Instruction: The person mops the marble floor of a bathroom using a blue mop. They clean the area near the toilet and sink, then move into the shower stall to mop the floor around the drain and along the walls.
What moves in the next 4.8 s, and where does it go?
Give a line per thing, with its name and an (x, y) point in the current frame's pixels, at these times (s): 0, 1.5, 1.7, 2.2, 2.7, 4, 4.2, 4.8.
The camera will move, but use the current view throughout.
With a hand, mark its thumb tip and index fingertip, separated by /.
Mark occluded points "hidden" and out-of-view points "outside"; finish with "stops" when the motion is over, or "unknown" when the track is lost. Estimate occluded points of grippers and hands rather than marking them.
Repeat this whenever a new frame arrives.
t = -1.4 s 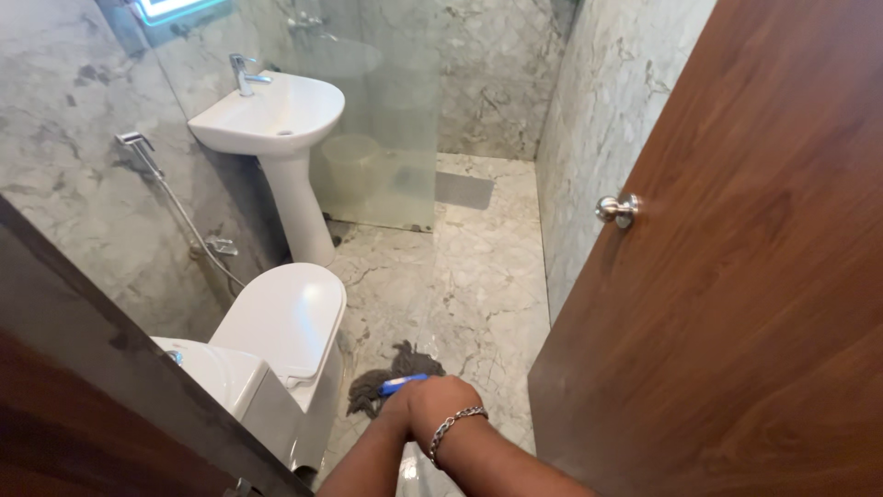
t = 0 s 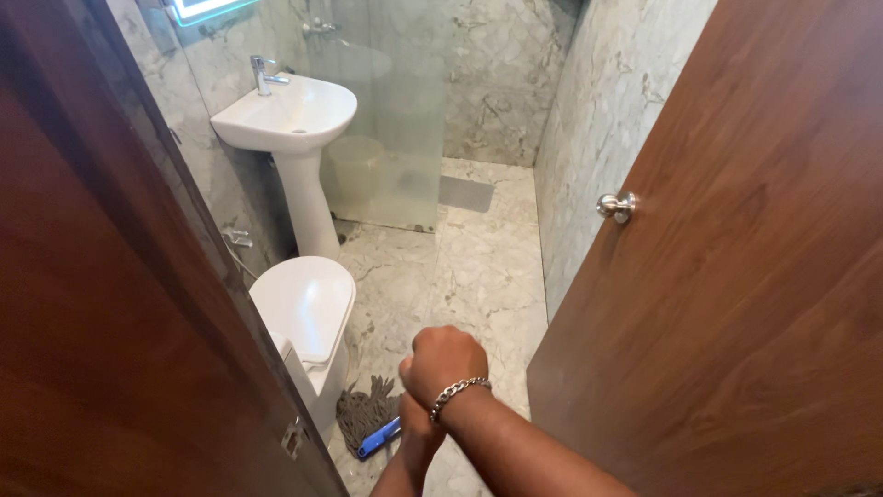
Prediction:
blue mop with gray strings: (378, 433) (398, 353) (407, 353) (436, 422) (411, 438) (429, 322) (427, 317) (419, 352)
left hand: (455, 387)/(448, 381) (468, 350)/(463, 346) (484, 366)/(481, 362) (512, 397)/(511, 399) (468, 392)/(472, 381) (450, 385)/(452, 384) (451, 371)/(453, 375) (483, 376)/(483, 362)
right hand: (412, 364)/(424, 366) (426, 327)/(437, 331) (434, 325)/(443, 330) (472, 342)/(480, 348) (421, 411)/(436, 418) (430, 381)/(443, 392) (438, 354)/(449, 365) (441, 321)/(457, 342)

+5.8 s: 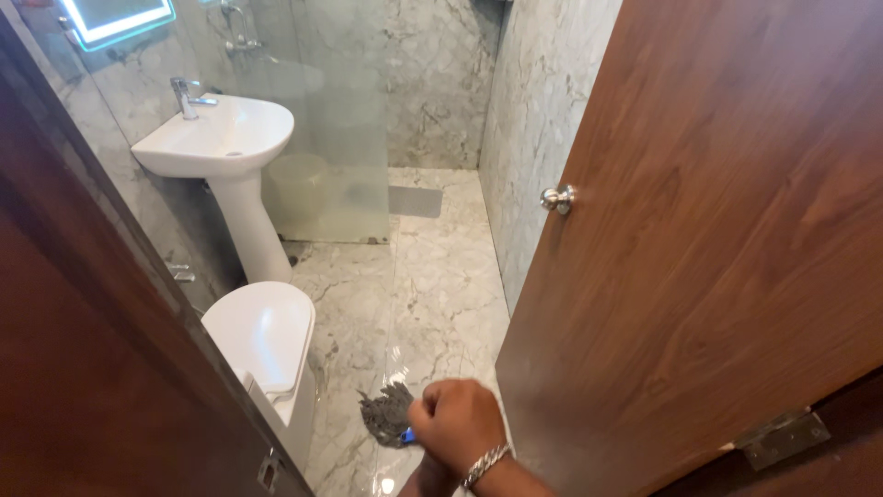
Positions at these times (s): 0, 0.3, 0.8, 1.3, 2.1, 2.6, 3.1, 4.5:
blue mop with gray strings: (399, 428) (399, 413) (437, 349) (443, 309) (427, 312) (416, 394) (452, 454) (466, 387)
left hand: (488, 413)/(482, 396) (478, 415)/(472, 399) (478, 385)/(473, 373) (487, 338)/(482, 331) (482, 324)/(479, 318) (482, 366)/(484, 355) (481, 383)/(461, 349) (477, 306)/(478, 314)
right hand: (416, 405)/(432, 421) (417, 408)/(427, 420) (428, 381)/(436, 396) (455, 312)/(462, 324) (450, 283)/(456, 291) (441, 344)/(446, 353) (419, 356)/(426, 364) (442, 254)/(458, 267)

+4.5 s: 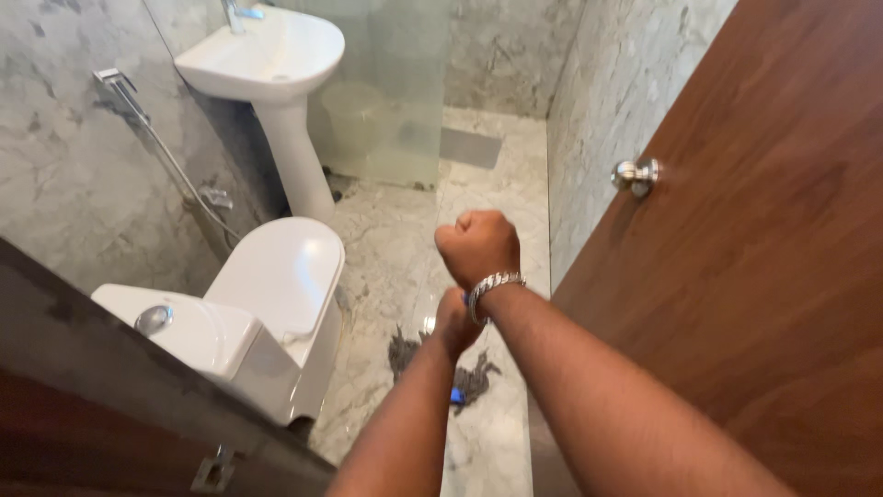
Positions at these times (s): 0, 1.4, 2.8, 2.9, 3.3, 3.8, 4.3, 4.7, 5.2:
blue mop with gray strings: (457, 392) outside outside outside outside outside outside outside (438, 406)
left hand: (494, 294)/(495, 302) (502, 374)/(499, 398) (469, 417)/(458, 438) (453, 416)/(446, 435) (405, 409)/(390, 434) (464, 424)/(446, 448) (568, 430)/(551, 461) (537, 419)/(527, 427) (506, 392)/(513, 385)
right hand: (452, 236)/(468, 257) (453, 321)/(477, 355) (386, 357)/(407, 391) (361, 360)/(382, 393) (346, 360)/(373, 386) (418, 356)/(434, 389) (558, 357)/(574, 396) (531, 413)/(564, 436) (449, 394)/(472, 429)

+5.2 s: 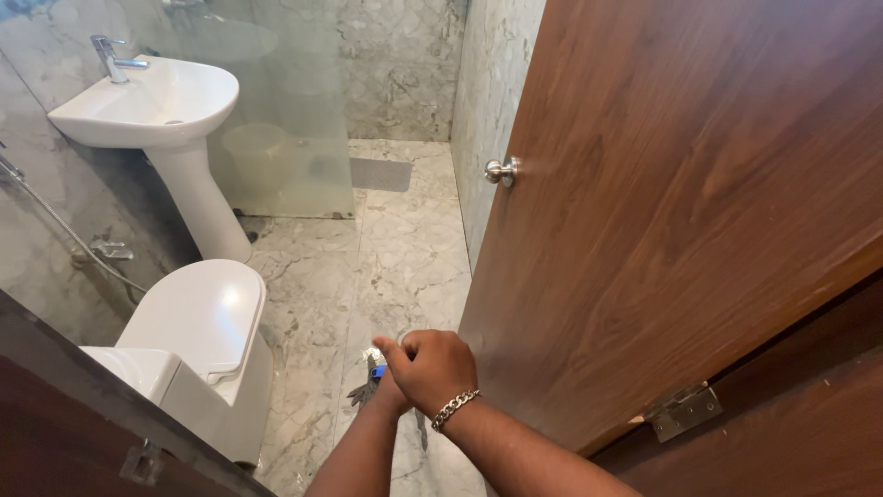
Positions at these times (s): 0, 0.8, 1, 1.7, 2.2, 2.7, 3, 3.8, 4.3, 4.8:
blue mop with gray strings: (377, 373) (366, 370) (367, 367) (389, 274) (384, 235) (370, 206) (362, 182) (348, 132) (333, 114) (332, 104)
left hand: (435, 358)/(441, 354) (425, 382)/(418, 378) (433, 373)/(426, 370) (429, 310)/(427, 311) (421, 268)/(421, 270) (410, 236)/(410, 242) (403, 205)/(404, 212) (378, 160)/(376, 163) (372, 123)/(368, 123) (373, 120)/(375, 123)
right hand: (380, 344)/(403, 369) (413, 399)/(412, 376) (425, 377)/(425, 360) (418, 309)/(420, 309) (418, 265)/(418, 265) (409, 240)/(410, 241) (403, 200)/(403, 205) (375, 144)/(374, 147) (369, 99)/(370, 100) (355, 85)/(364, 88)

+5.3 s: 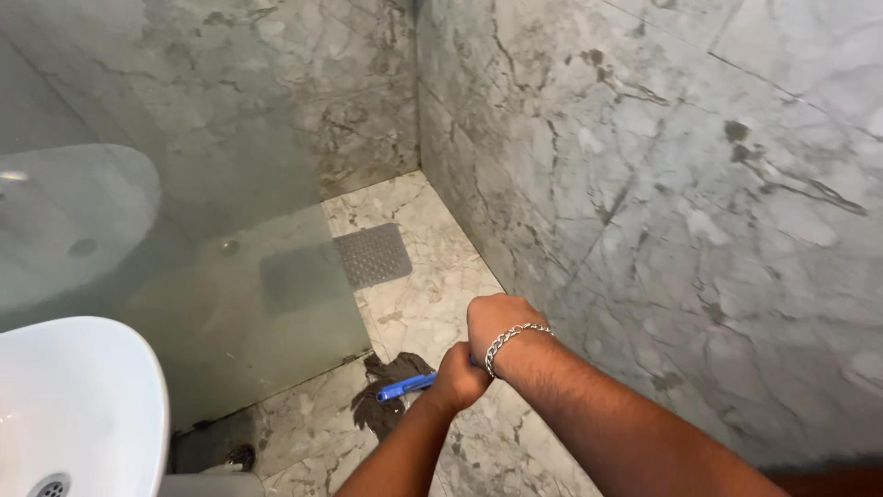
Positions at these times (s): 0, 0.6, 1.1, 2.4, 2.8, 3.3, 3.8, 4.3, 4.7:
blue mop with gray strings: (404, 388) (473, 455) (449, 421) (434, 324) (394, 366) (360, 430) (337, 475) (338, 493) (366, 452)
left hand: (496, 368)/(493, 366) (546, 451)/(543, 435) (503, 411)/(500, 408) (482, 341)/(478, 335) (462, 362)/(463, 358) (450, 386)/(440, 398) (451, 409)/(430, 418) (439, 410)/(430, 423) (435, 407)/(445, 392)
right hand: (494, 349)/(493, 337) (551, 438)/(550, 432) (521, 399)/(523, 396) (461, 368)/(467, 374) (414, 366)/(436, 376) (370, 393)/(393, 400) (330, 407)/(362, 421) (320, 435)/(371, 473) (357, 434)/(383, 455)

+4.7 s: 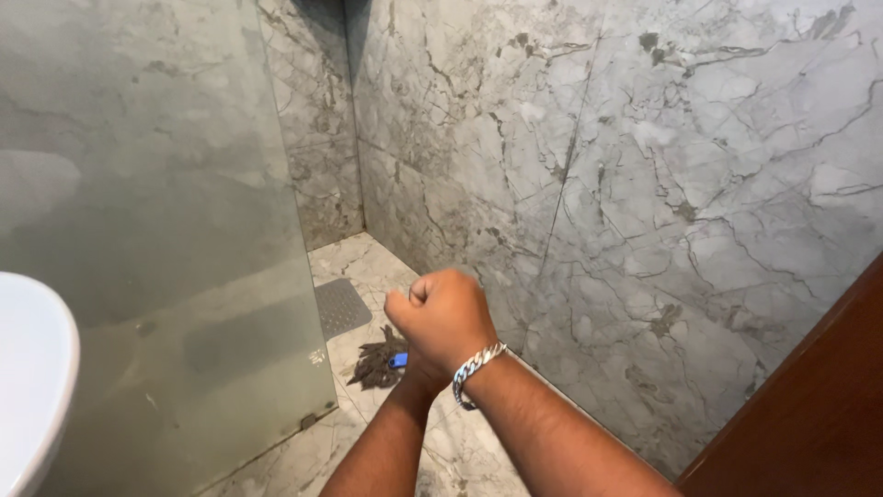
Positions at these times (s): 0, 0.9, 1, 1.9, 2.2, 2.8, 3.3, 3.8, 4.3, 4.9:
blue mop with gray strings: (395, 362) (367, 418) (367, 433) outside outside outside (378, 459) (377, 450) outside outside
left hand: (463, 312)/(468, 302) (453, 333)/(459, 344) (450, 338)/(455, 354) (418, 392)/(418, 412) (423, 404)/(423, 411) (451, 372)/(452, 354) (480, 395)/(468, 353) (474, 374)/(457, 335) (436, 359)/(433, 362) (432, 365)/(436, 373)
right hand: (392, 296)/(426, 323) (373, 289)/(412, 318) (364, 296)/(404, 325) (238, 397)/(286, 432) (261, 394)/(311, 419) (332, 362)/(372, 383) (393, 393)/(411, 395) (397, 373)/(407, 369) (342, 343)/(354, 317) (330, 400)/(351, 374)

